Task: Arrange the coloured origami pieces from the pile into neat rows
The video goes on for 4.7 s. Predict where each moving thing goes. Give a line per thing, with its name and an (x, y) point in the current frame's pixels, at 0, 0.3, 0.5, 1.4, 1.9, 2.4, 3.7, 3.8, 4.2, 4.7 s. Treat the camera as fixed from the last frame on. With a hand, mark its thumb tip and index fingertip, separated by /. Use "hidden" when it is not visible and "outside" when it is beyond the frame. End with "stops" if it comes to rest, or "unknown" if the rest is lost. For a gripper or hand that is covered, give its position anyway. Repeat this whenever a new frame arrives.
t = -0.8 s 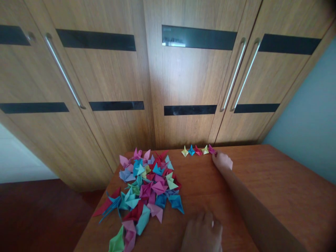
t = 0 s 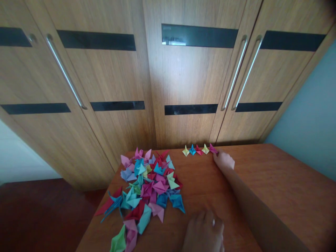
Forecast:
light green origami crane: (119, 241) (119, 241) (119, 241) (119, 241) (119, 242) hidden (224, 155) (227, 152) (220, 148) (219, 148)
left hand: (220, 241)/(220, 226) (219, 241)/(220, 225) (220, 241)/(221, 226) (150, 215)/(153, 202) outside/(113, 250) unknown
right hand: (215, 153)/(217, 154) (214, 154)/(217, 155) (215, 155)/(219, 155) (209, 177)/(208, 180) (209, 178)/(208, 181) (209, 178)/(207, 180) (229, 157)/(227, 161) (229, 155)/(229, 158) (221, 152)/(224, 154) (221, 152)/(223, 154)

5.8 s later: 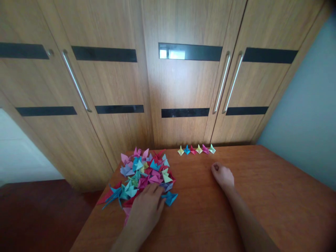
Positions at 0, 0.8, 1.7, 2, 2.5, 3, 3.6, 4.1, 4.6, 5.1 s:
blue origami crane: (170, 199) (175, 185) (194, 165) (221, 144) (219, 149) stops
left hand: (161, 197)/(165, 194) (164, 188)/(168, 189) (182, 178)/(182, 177) (199, 196)/(202, 201) (201, 200)/(205, 206) (201, 201)/(205, 206) (202, 203)/(206, 208) (201, 202)/(205, 206) (169, 188)/(174, 181) (140, 185)/(143, 183)
right hand: (213, 167)/(213, 169) (204, 163)/(203, 165) (201, 167)/(201, 170) (223, 148)/(223, 149) (222, 153)/(224, 154) (221, 154)/(223, 154) (217, 156)/(219, 151) (217, 156)/(218, 153) (201, 171)/(198, 170) (201, 171)/(198, 171)

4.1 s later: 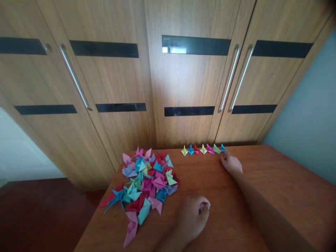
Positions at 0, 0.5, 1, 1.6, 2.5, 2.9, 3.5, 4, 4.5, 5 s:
magenta origami crane: (146, 185) (146, 185) (149, 187) (191, 172) (232, 144) (231, 148) stops
left hand: (208, 206)/(213, 210) (175, 192)/(180, 184) (143, 187)/(146, 185) (183, 173)/(186, 171) (205, 194)/(211, 186) (206, 196)/(213, 188) (208, 200)/(215, 192) (206, 199)/(214, 193) (168, 186)/(171, 177) (160, 186)/(164, 181)
right hand: (222, 157)/(223, 153) (206, 172)/(203, 171) (206, 173)/(203, 172) (208, 173)/(203, 168) (234, 147)/(235, 148) (232, 151)/(234, 152) (234, 154)/(237, 153) (219, 168)/(219, 166) stops

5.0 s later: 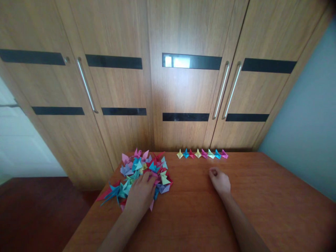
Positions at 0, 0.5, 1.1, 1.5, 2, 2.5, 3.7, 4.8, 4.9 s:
pink origami crane: (156, 179) (167, 169) (192, 177) (209, 162) (238, 158) (231, 155) stops
left hand: (153, 183)/(157, 180) (167, 168)/(168, 164) (190, 178)/(189, 176) (191, 189)/(194, 186) (191, 192)/(197, 192) (191, 190)/(196, 191) (193, 193)/(199, 194) (172, 186)/(174, 183) (170, 187)/(171, 184)
right hand: (211, 172)/(210, 171) (209, 170)/(208, 170) (198, 178)/(195, 174) (215, 165)/(214, 166) (238, 161)/(242, 164) (232, 158)/(235, 158) (216, 164)/(217, 164) (201, 175)/(199, 176) (201, 175)/(199, 176)

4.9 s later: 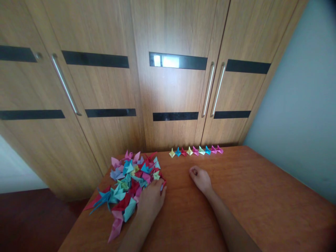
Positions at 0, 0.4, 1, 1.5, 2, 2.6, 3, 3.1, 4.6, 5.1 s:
lavender origami crane: (162, 187) (158, 183) (151, 176) (165, 175) (182, 175) (193, 164) (201, 160) (205, 158) (220, 154) (219, 154)
left hand: (163, 187)/(164, 185) (161, 187)/(161, 188) (153, 183)/(154, 182) (157, 180)/(160, 178) (174, 177)/(178, 177) (186, 193)/(191, 184) (187, 199)/(194, 198) (182, 193)/(188, 192) (180, 191)/(186, 191) (180, 191)/(185, 191)
right hand: (192, 172)/(191, 173) (192, 172)/(191, 174) (192, 173)/(190, 174) (187, 173)/(185, 173) (186, 175)/(185, 173) (198, 165)/(199, 168) (205, 162)/(207, 167) (209, 162)/(210, 165) (220, 156)/(224, 158) (221, 157)/(224, 158)

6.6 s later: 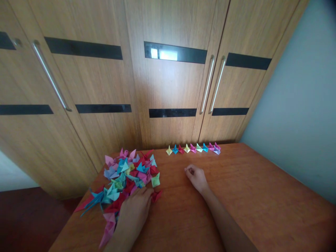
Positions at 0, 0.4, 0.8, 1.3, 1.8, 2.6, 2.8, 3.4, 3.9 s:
red origami crane: (156, 195) (169, 183) (182, 177) (213, 151) stops
left hand: (149, 196)/(154, 195) (161, 183)/(167, 182) (175, 177)/(180, 176) (180, 190)/(185, 183) (181, 195)/(187, 189) (182, 196)/(188, 191) (182, 195)/(188, 191) (173, 189)/(179, 186) (153, 189)/(155, 183)
right hand: (186, 169)/(187, 174) (184, 177)/(182, 174) (185, 177)/(184, 176) (214, 154)/(215, 155) (215, 157)/(218, 158) (214, 157)/(215, 158) (208, 160)/(209, 162) (192, 171)/(191, 173) (192, 171)/(191, 172)

